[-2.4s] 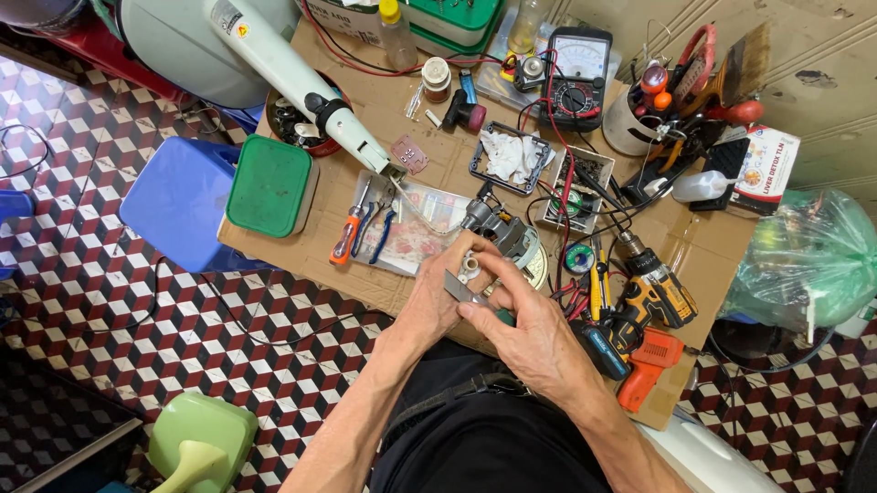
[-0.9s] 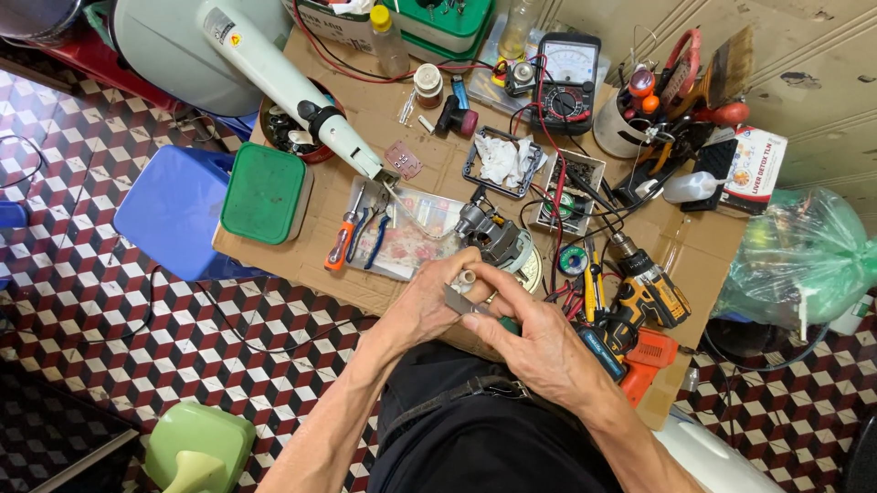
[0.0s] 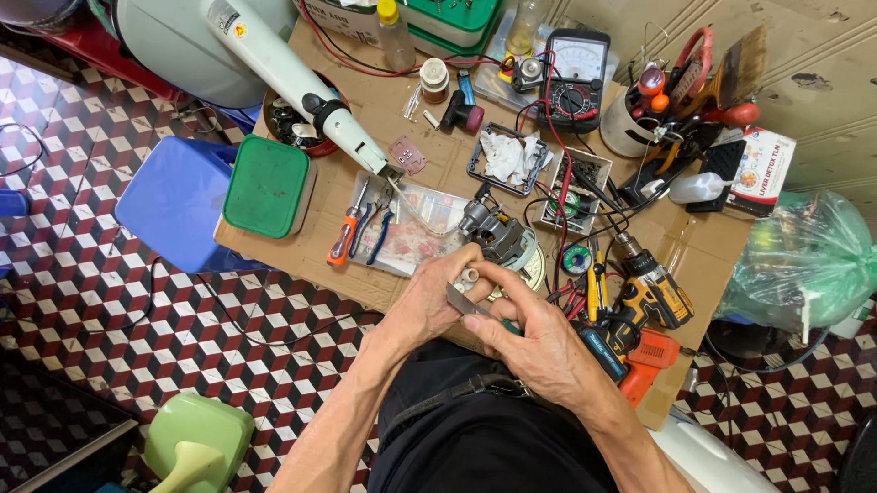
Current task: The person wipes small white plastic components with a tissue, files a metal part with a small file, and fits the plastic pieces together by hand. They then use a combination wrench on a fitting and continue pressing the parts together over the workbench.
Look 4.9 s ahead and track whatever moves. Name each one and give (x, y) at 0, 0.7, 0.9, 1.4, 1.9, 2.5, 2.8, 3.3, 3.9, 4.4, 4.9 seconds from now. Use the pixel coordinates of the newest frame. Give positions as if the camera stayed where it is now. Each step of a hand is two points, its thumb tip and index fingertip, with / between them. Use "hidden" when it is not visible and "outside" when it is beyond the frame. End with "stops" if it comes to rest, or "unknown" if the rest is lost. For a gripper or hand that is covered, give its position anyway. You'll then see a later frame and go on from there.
white plastic gear piece: (467, 278) (468, 270) (471, 271) (478, 269) (476, 262) (484, 276) (488, 280) (487, 289) (490, 286) (490, 304) (490, 298)
green-handled utility knife: (493, 319) (494, 318) (495, 319) (500, 310) (499, 309) (504, 314) (507, 314) (511, 320) (507, 317) (514, 333) (510, 332)
left hand: (489, 282)/(469, 276) (491, 267)/(472, 265) (492, 262)/(474, 270) (501, 270)/(483, 265) (504, 258)/(484, 258) (506, 275)/(488, 270) (515, 273)/(493, 273) (505, 317)/(500, 291) (504, 284)/(487, 286) (510, 323)/(503, 308) (499, 316)/(492, 299)
right hand: (470, 322)/(477, 265) (467, 315)/(476, 266) (470, 315)/(484, 259) (472, 311)/(483, 255) (478, 310)/(484, 256) (484, 318)/(489, 264) (485, 314)/(492, 264) (491, 328)/(489, 279) (489, 316)/(496, 270) (499, 339)/(493, 295) (494, 334)/(496, 289)

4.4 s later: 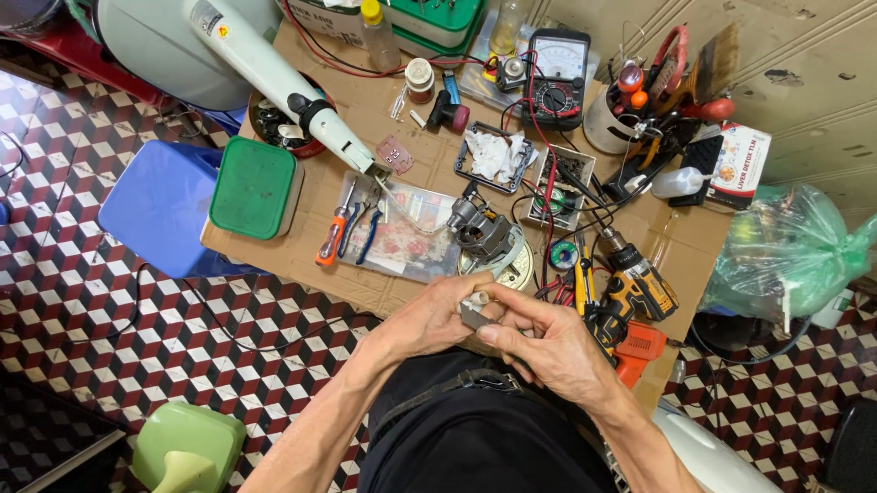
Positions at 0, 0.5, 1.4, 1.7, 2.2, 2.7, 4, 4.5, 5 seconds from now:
white plastic gear piece: (476, 300) (476, 295) (488, 289) (484, 288) (480, 287) (464, 270) (467, 272) (486, 277) (503, 266)
green-handled utility knife: (500, 329) (497, 327) (536, 345) (534, 346) (532, 346) (527, 342) (499, 329) (513, 314) (574, 314)
left hand: (496, 318)/(488, 304) (485, 312)/(478, 296) (482, 294)/(502, 272) (482, 300)/(493, 265) (476, 293)/(484, 264) (475, 282)/(445, 242) (481, 287)/(453, 255) (501, 282)/(478, 257) (517, 278)/(496, 249)
right hand: (485, 334)/(479, 292) (481, 330)/(481, 286) (523, 325)/(509, 271) (523, 327)/(514, 274) (520, 323)/(509, 274) (516, 305)/(508, 261) (483, 298)/(480, 265) (503, 285)/(495, 266) (574, 261)/(578, 227)

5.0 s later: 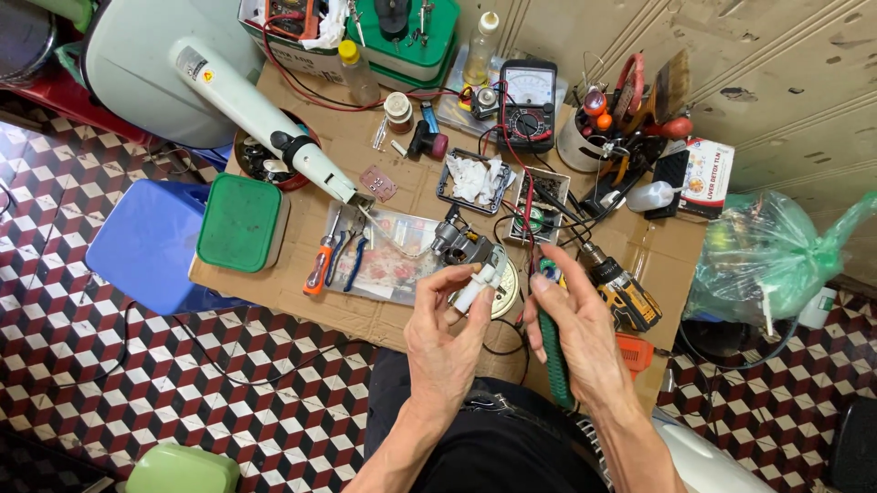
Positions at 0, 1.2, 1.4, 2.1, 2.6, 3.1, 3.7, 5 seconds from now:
white plastic gear piece: (476, 286) (466, 280) (462, 283) (470, 290) (454, 289) (454, 294) (419, 252) (420, 210)
green-handled utility knife: (548, 329) (497, 352) (496, 352) (491, 341) (500, 347) (502, 347) (501, 315) (540, 221)
left hand: (489, 297)/(468, 270) (443, 279)/(466, 268) (440, 277)/(471, 274) (463, 315)/(466, 271) (458, 313)/(464, 280) (442, 315)/(430, 254) (422, 274)/(409, 241) (384, 187)/(385, 148)
right hand: (543, 278)/(548, 245) (481, 328)/(481, 267) (480, 327)/(474, 274) (476, 319)/(477, 275) (477, 307)/(464, 279) (481, 299)/(466, 276) (486, 266)/(483, 254) (520, 192)/(520, 197)

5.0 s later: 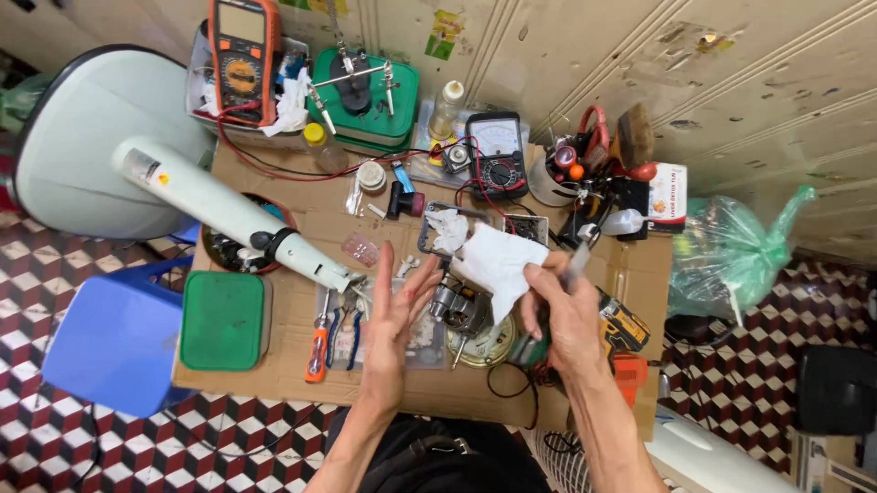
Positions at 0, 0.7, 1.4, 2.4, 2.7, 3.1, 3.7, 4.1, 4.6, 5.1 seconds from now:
green-handled utility knife: (558, 299) (477, 390) hidden hidden hidden hidden (501, 302) (503, 290) (500, 234) (493, 235)
white tissue: (496, 266) (458, 331) (494, 317) (448, 308) (438, 309) (424, 302) (464, 241) (478, 237) (472, 226) (466, 233)
left hand: (400, 302)/(385, 246) (419, 325)/(417, 282) (428, 311)/(430, 280) (427, 301)/(432, 282) (422, 293)/(430, 276) (408, 290)/(410, 270) (360, 264)/(395, 244) (405, 265)/(390, 237) (415, 275)/(400, 255) (409, 257)/(396, 242)
right hand: (533, 270)/(531, 274) (481, 392)/(464, 367) (462, 353)/(446, 318) (452, 333)/(451, 299) (440, 332)/(437, 304) (431, 326)/(427, 302) (488, 244)/(483, 246) (494, 238)/(494, 239) (483, 237)/(497, 222) (479, 241)/(488, 231)

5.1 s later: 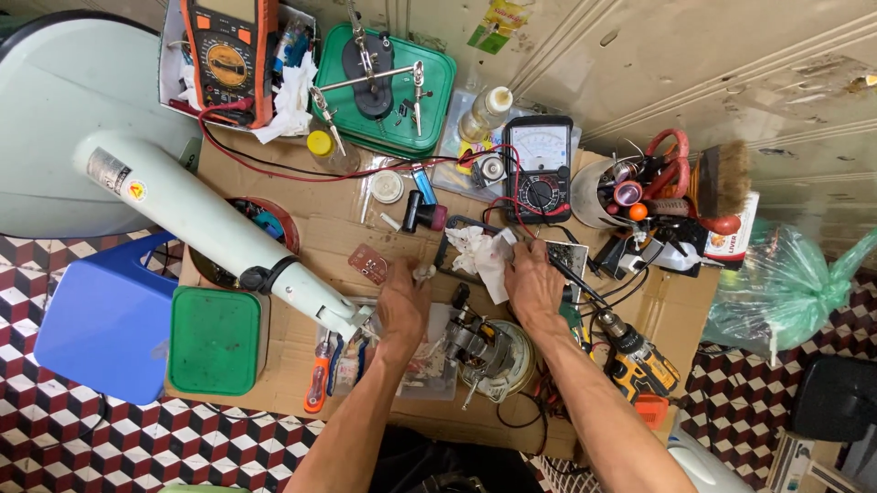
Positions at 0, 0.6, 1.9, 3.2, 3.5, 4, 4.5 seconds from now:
white plastic gear piece: (423, 273) (431, 311) (507, 453) outside (474, 462) (481, 475) outside
green-handled utility knife: (525, 259) (515, 256) (606, 450) outside outside outside outside
white tissue: (495, 262) (488, 267) (525, 350) stops
left hand: (427, 280)/(413, 262) (445, 321)/(426, 309) (520, 482)/(510, 429) (469, 481)/(489, 470) (462, 436)/(475, 440) (484, 447)/(489, 452) outside
right hand: (507, 264)/(519, 252) (509, 265)/(523, 249) (614, 432)/(582, 389) outside/(488, 479) outside/(488, 484) outside/(492, 481) outside/(498, 485)

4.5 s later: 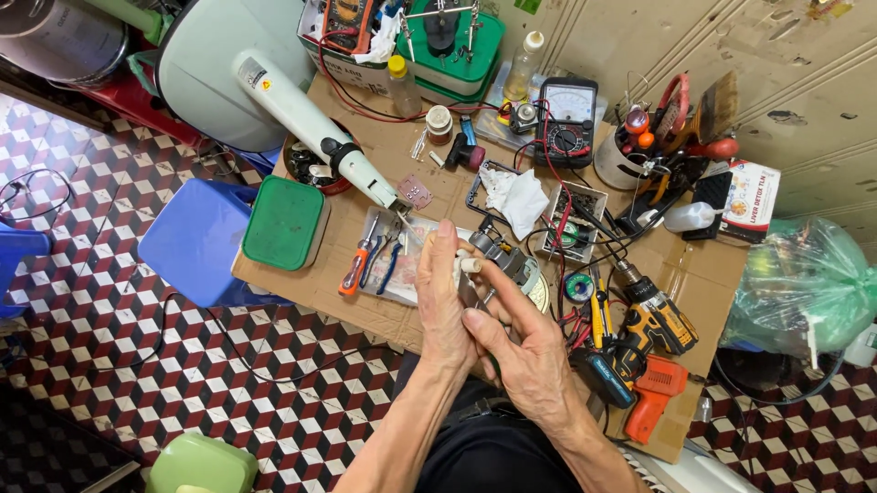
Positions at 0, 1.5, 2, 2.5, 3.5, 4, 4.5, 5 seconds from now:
white plastic gear piece: (467, 264) (493, 285) (493, 285) (505, 287) (515, 283) (512, 282) (513, 288) (511, 290)
green-handled utility knife: (482, 312) (519, 336) (523, 348) (532, 343) (543, 352) stops
left hand: (440, 229)/(461, 256) (478, 250)/(490, 272) (478, 248)/(487, 272) (498, 254)/(501, 279) (494, 243)/(494, 278) (491, 245)/(491, 277) (503, 255)/(504, 282) (505, 258)/(506, 284)
right hand: (470, 319)/(480, 263) (505, 321)/(522, 284) (508, 320)/(529, 295) (517, 323)/(542, 302) (531, 318)/(549, 305) (527, 317)/(545, 306) stops

